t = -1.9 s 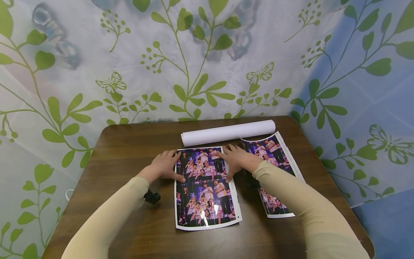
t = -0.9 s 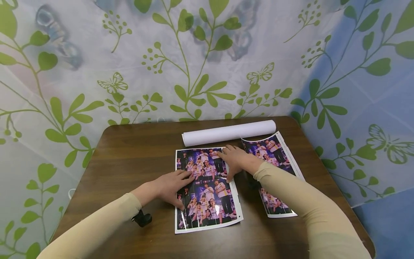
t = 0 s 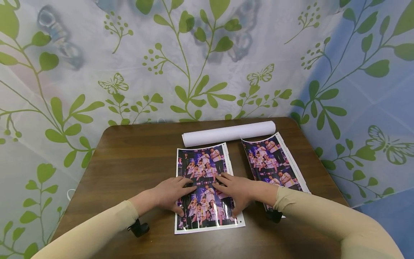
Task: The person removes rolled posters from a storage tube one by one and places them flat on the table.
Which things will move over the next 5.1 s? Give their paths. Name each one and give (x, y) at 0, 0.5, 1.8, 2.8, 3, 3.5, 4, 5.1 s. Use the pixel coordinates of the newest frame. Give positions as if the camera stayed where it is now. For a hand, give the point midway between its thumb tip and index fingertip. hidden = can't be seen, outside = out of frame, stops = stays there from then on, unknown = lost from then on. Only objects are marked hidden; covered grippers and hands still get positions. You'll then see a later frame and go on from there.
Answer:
left hand: (194, 202) (192, 210) (193, 210) (202, 204) (204, 200) (205, 191) (194, 161) (176, 139)
right hand: (224, 201) (224, 206) (225, 207) (229, 198) (226, 197) (222, 189) (221, 165) (203, 140)

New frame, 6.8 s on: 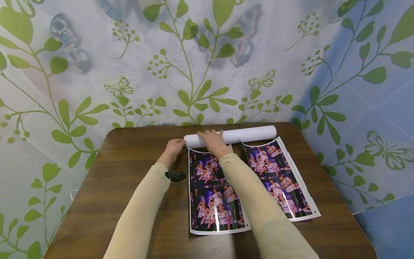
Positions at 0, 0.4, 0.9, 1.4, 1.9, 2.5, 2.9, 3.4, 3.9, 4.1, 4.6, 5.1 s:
left hand: (188, 141) (189, 141) (189, 141) (188, 141) (187, 141) (184, 141) (184, 141) (181, 141) (180, 140) (178, 140) (175, 141) (173, 141)

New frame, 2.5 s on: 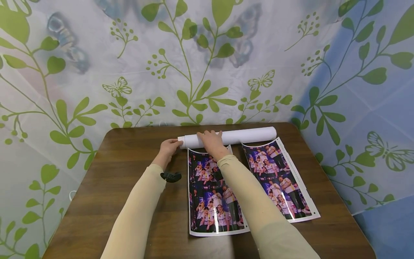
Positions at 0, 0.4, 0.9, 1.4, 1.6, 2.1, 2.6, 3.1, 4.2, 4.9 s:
left hand: (183, 141) (183, 142) (180, 141) (179, 140) (177, 141) (174, 141) (172, 141) stops

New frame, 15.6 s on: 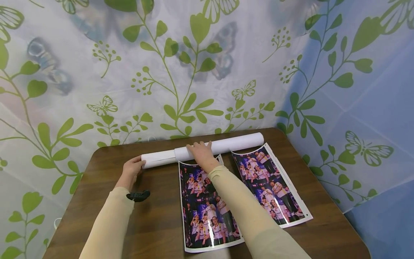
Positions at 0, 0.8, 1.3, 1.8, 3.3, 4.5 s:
white rolled poster: (158, 158) (157, 159) (156, 159) (154, 160) (148, 162) (142, 164)
left hand: (145, 159) (142, 160) (139, 160) (136, 161) (123, 165) (112, 169)

